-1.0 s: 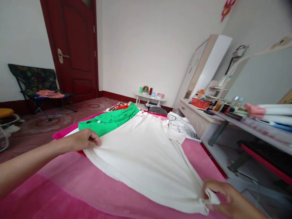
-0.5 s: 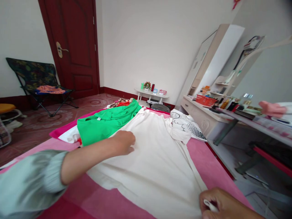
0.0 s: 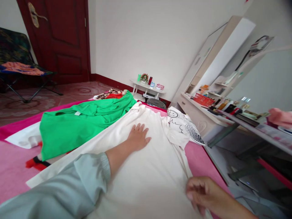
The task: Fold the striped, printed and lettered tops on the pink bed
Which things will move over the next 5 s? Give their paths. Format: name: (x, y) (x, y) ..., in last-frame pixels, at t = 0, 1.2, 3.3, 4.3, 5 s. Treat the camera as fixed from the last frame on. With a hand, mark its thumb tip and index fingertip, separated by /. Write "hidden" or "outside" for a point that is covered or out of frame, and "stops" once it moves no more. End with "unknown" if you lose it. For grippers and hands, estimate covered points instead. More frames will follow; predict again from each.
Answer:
white T-shirt with yellow lettering: (144, 167) (155, 158) (147, 149) (144, 155) (147, 154)
right hand: (187, 192)/(190, 197) (205, 128)/(203, 127) (140, 100)/(139, 101) (141, 109)/(140, 106) (144, 113)/(145, 110)

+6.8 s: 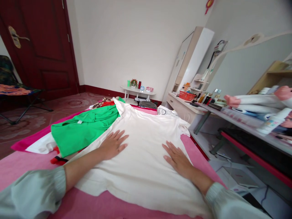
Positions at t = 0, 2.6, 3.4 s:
white T-shirt with yellow lettering: (144, 152) (135, 152) (135, 149)
left hand: (126, 144)/(129, 136) (109, 136)/(114, 135) (127, 102)/(124, 98)
right hand: (165, 157)/(163, 146) (150, 144)/(147, 137) (133, 138)/(133, 132)

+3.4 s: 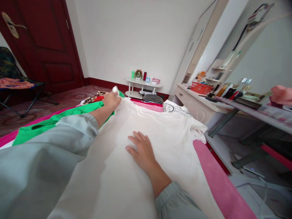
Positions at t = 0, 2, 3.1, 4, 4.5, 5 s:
white T-shirt with yellow lettering: (130, 159) (145, 154) (153, 148) (146, 147) stops
left hand: (123, 97)/(121, 91) outside (144, 134)/(142, 125) stops

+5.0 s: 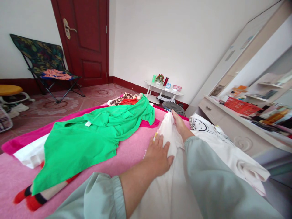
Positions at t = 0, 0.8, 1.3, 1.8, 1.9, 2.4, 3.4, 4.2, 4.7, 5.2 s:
white T-shirt with yellow lettering: (173, 172) (174, 173) (178, 169) (177, 170) (178, 170) (179, 170) (178, 168) (188, 187) (189, 186) (192, 195)
right hand: (173, 112)/(169, 113) (170, 118)/(163, 110) (177, 119)/(172, 120) (174, 118)/(173, 115) (176, 122)/(176, 121) (180, 127)/(181, 129) (172, 126)/(173, 121) (243, 162)/(256, 158) (257, 169)/(257, 172) (260, 149)/(258, 148)

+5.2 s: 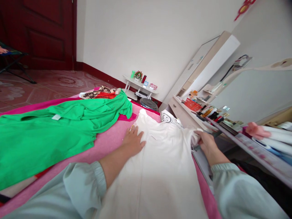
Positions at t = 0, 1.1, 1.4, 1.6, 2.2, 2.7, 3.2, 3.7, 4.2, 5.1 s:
white T-shirt with yellow lettering: (157, 167) (146, 183) (149, 186) (146, 180) (142, 159) (145, 156) (146, 155) (147, 155) (145, 154) (143, 156)
left hand: (145, 141)/(143, 132) (152, 137)/(153, 137) (161, 114)/(161, 114) (158, 111)/(159, 111) (145, 122)/(144, 120) (141, 127)/(146, 121) (139, 127)/(141, 119) (144, 124)/(145, 117) (141, 125)/(144, 113) (149, 128)/(154, 126)

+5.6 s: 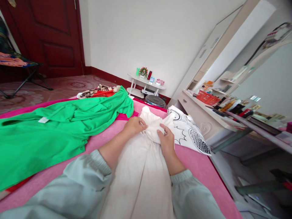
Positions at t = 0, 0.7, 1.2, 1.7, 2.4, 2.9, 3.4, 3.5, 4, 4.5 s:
white T-shirt with yellow lettering: (145, 161) (144, 162) (146, 162) (149, 162) (149, 160) (151, 159) (149, 161) (147, 161) (141, 172) (137, 202)
left hand: (147, 127)/(145, 126) (138, 125)/(136, 124) (156, 130)/(157, 127) (151, 133)/(152, 130) (150, 132)/(152, 125) (151, 134)/(157, 130) (149, 130)/(149, 129) (149, 130)/(149, 128) (139, 139)/(143, 127) (80, 206)/(100, 212)

